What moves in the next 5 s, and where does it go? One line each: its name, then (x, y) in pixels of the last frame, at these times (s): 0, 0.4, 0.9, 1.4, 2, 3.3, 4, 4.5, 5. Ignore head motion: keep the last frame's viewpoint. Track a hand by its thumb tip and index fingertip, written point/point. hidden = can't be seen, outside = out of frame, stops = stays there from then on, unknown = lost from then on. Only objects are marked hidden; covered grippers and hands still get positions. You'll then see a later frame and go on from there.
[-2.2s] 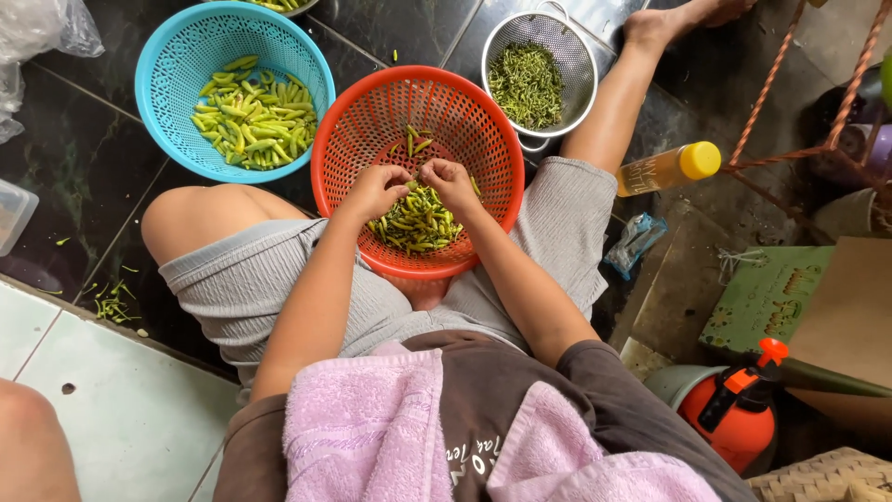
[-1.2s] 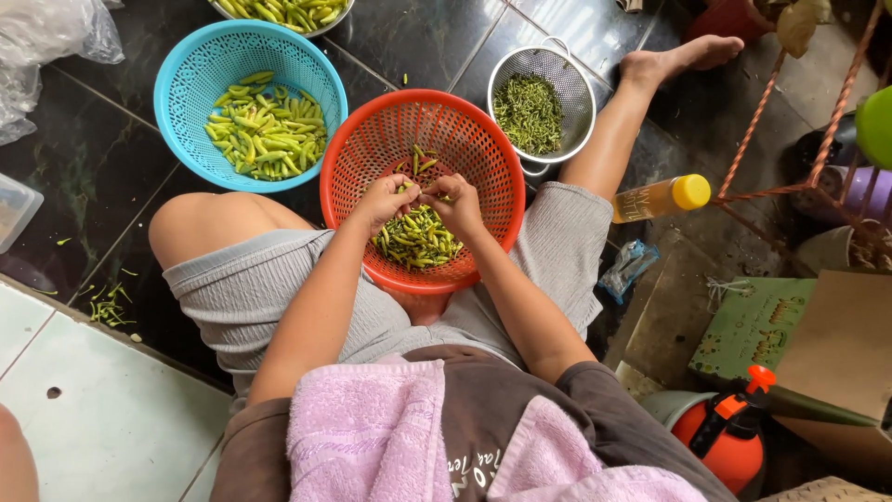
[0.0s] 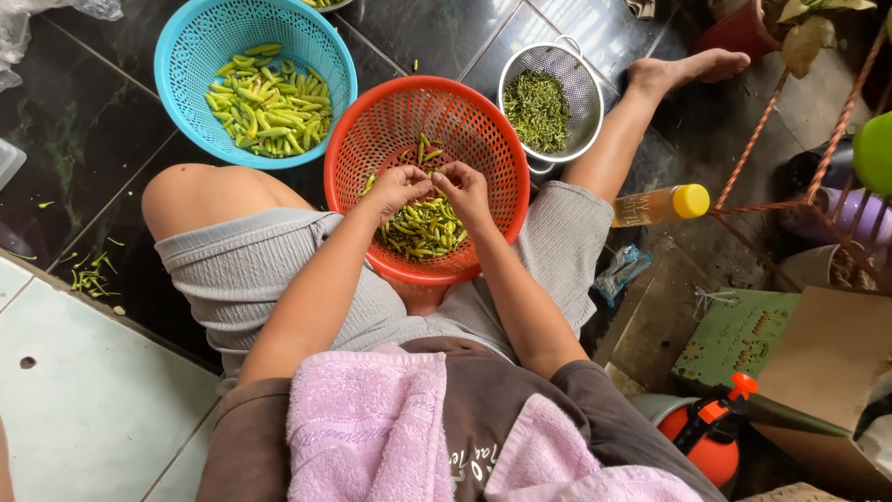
green chili peppers: (421, 177) (422, 186) (418, 183) (412, 194) (413, 200) (415, 184) (405, 177) (413, 180) (299, 122)
left hand: (436, 184)/(431, 181) (428, 190)/(428, 183) (428, 179)/(421, 182) (429, 201)/(426, 203) (433, 176)/(432, 186) (433, 186)/(432, 188) (430, 178)/(422, 174) (432, 178)/(428, 182) (314, 107)/(310, 110)
right hand: (430, 173)/(432, 174) (428, 185)/(427, 186) (426, 188)/(426, 184) (428, 198)/(430, 204) (429, 188)/(427, 183) (461, 162)/(460, 171) (432, 179)/(432, 176) (431, 185)/(432, 193) (439, 185)/(446, 184)

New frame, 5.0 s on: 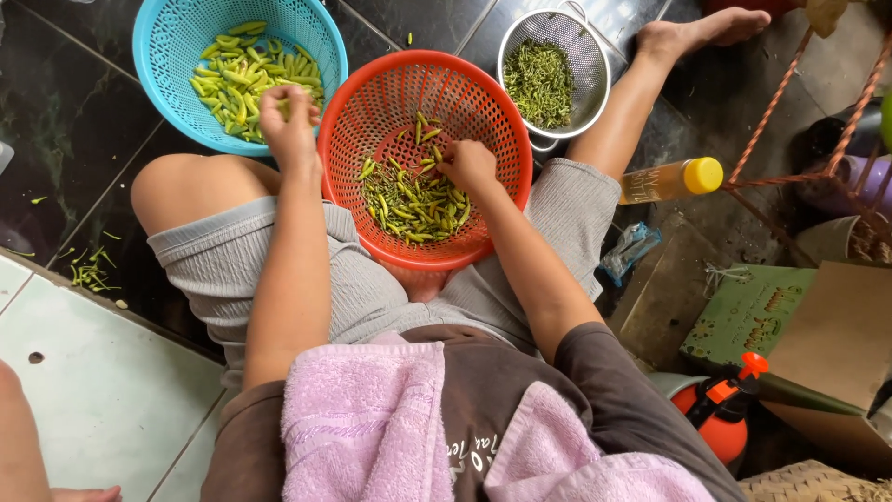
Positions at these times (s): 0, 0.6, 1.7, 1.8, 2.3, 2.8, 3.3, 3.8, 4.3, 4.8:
green chili peppers: hidden hidden (365, 132) (365, 133) (367, 128) (357, 130) (393, 148) (382, 138) (370, 134) (369, 135)
left hand: (299, 88)/(295, 91) (417, 153)/(419, 153) (383, 128)/(382, 129) (384, 125)/(382, 125) (386, 122)/(384, 125) (379, 122)/(374, 125) (416, 153)/(413, 150) (398, 134)/(405, 132) (391, 137)/(391, 124) (393, 133)/(390, 122)
right hand: (437, 165)/(444, 164) (420, 149)/(421, 145) (380, 182)/(377, 170) (384, 180)/(379, 172) (402, 120)/(394, 120) (388, 172)/(386, 160) (416, 153)/(418, 149) (428, 225)/(442, 177) (434, 199)/(423, 174) (455, 145)/(454, 124)

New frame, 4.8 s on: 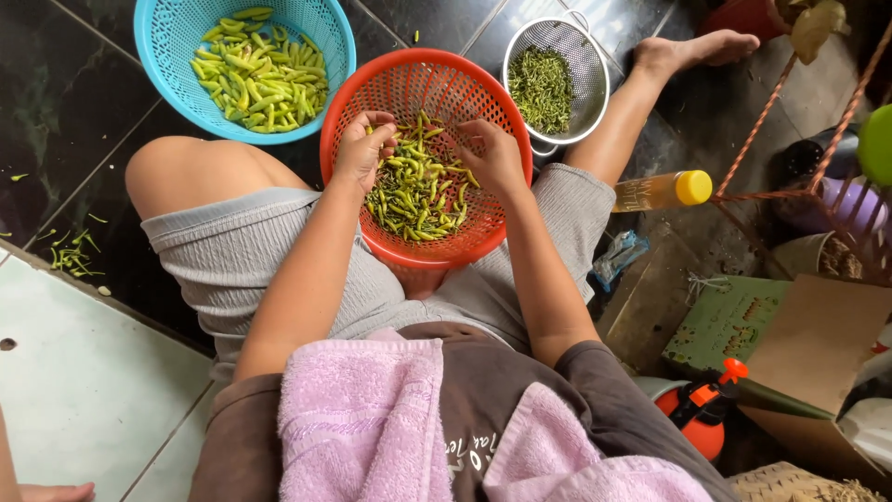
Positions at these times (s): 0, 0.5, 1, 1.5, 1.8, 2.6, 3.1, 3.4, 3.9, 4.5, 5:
green chili peppers: (369, 130) (371, 136) (397, 149) (399, 154) (404, 157) (396, 150) (401, 155) (395, 158) (400, 151) (396, 144) hidden
left hand: (394, 129)/(391, 118) (398, 131)/(390, 126) (417, 149)/(415, 150) (423, 154)/(417, 155) (429, 164)/(422, 160) (425, 153)/(416, 147) (408, 129)/(413, 137) (407, 135)/(408, 131) (427, 150)/(420, 144) (422, 151)/(417, 143) (299, 54)/(276, 35)
right hand: (456, 145)/(456, 124) (418, 170)/(420, 162) (416, 165)/(412, 173) (421, 159)/(424, 164) (426, 154)/(425, 166) (420, 151)/(420, 156) (414, 156)/(415, 144) (412, 161)/(416, 157) (419, 142)/(425, 146) (442, 137)/(444, 145) (425, 181)/(424, 181)

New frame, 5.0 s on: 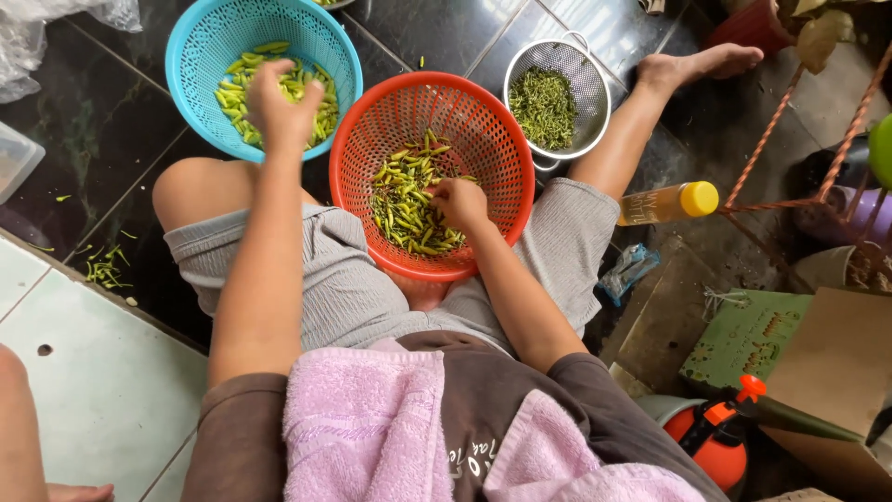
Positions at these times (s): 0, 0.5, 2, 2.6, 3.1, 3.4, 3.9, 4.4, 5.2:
green chili peppers: hidden (433, 182) (416, 178) (388, 160) (409, 155) (388, 153) (389, 164) (402, 164) (405, 160)
left hand: (314, 83)/(294, 67) (437, 190)/(437, 184) (432, 180)/(429, 172) (402, 158)/(399, 154) (415, 157)/(414, 154) (402, 147)/(405, 147) (395, 138)/(396, 141) (421, 152)/(419, 153) (414, 151)/(410, 151)
right hand: (434, 198)/(434, 198) (437, 176)/(436, 183) (439, 173)/(438, 175) (420, 210)/(414, 199) (418, 155)/(419, 153) (423, 162)/(424, 164) (428, 174)/(429, 168) (426, 153)/(424, 161) (428, 161)/(432, 149)

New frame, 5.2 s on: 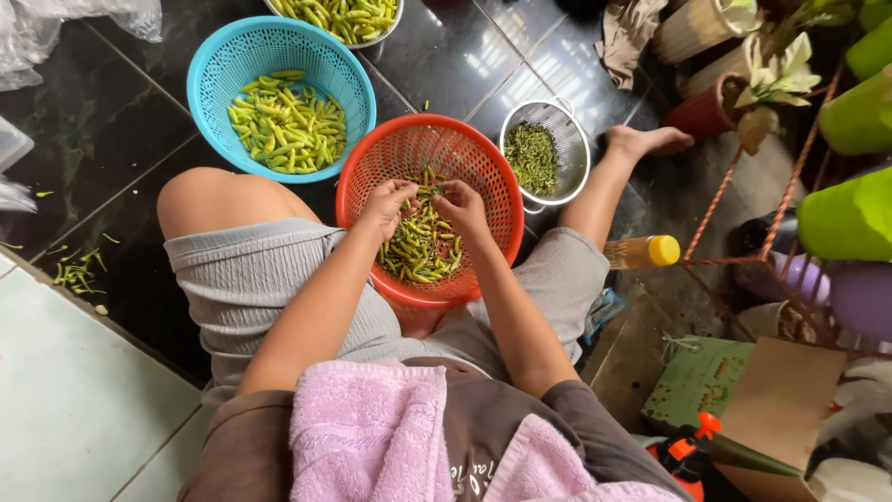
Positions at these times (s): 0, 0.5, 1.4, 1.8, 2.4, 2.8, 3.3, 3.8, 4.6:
green chili peppers: (407, 194) (421, 199) (424, 210) (427, 220) (371, 174) (315, 149) hidden hidden hidden
green chili peppers: hidden hidden hidden hidden hidden hidden (459, 213) (440, 209) (428, 217)
left hand: (418, 186)/(413, 186) (441, 201)/(434, 197) (406, 172)/(438, 189) (446, 216)/(444, 212) (376, 163)/(372, 155) (323, 136)/(315, 130) (458, 229)/(459, 216) (439, 217)/(447, 207) (450, 227)/(445, 217)
right hand: (432, 197)/(435, 187) (441, 197)/(440, 196) (445, 235)/(446, 228) (451, 216)/(452, 212) (421, 184)/(432, 162) (424, 216)/(428, 211) (471, 217)/(471, 211) (458, 210)/(461, 208) (451, 209)/(449, 219)

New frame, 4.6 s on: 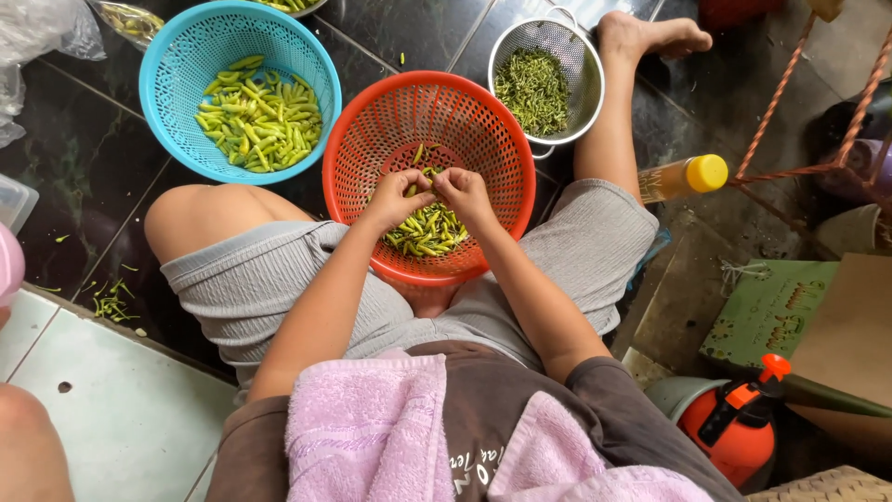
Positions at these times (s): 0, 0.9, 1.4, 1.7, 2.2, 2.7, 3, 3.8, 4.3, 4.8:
green chili peppers: (413, 188) (377, 172) (386, 180) (394, 183) (378, 171) (398, 178) (408, 182) (398, 179) (401, 183) (390, 175)
left hand: (437, 195)/(432, 185) (401, 167)/(405, 166) (410, 187)/(406, 175) (421, 184)/(423, 181) (400, 168)/(391, 162) (417, 174)/(415, 173) (416, 172)/(416, 174) (418, 174)/(418, 171) (402, 166)/(414, 166) (412, 165)/(412, 168)
right hand: (434, 176)/(433, 187) (406, 155)/(408, 169) (408, 191)/(412, 190) (423, 187)/(416, 195) (405, 198)/(405, 191) (423, 174)/(423, 169) (428, 174)/(427, 177) (412, 178)/(417, 180) (423, 170)/(425, 172) (406, 177)/(406, 175)

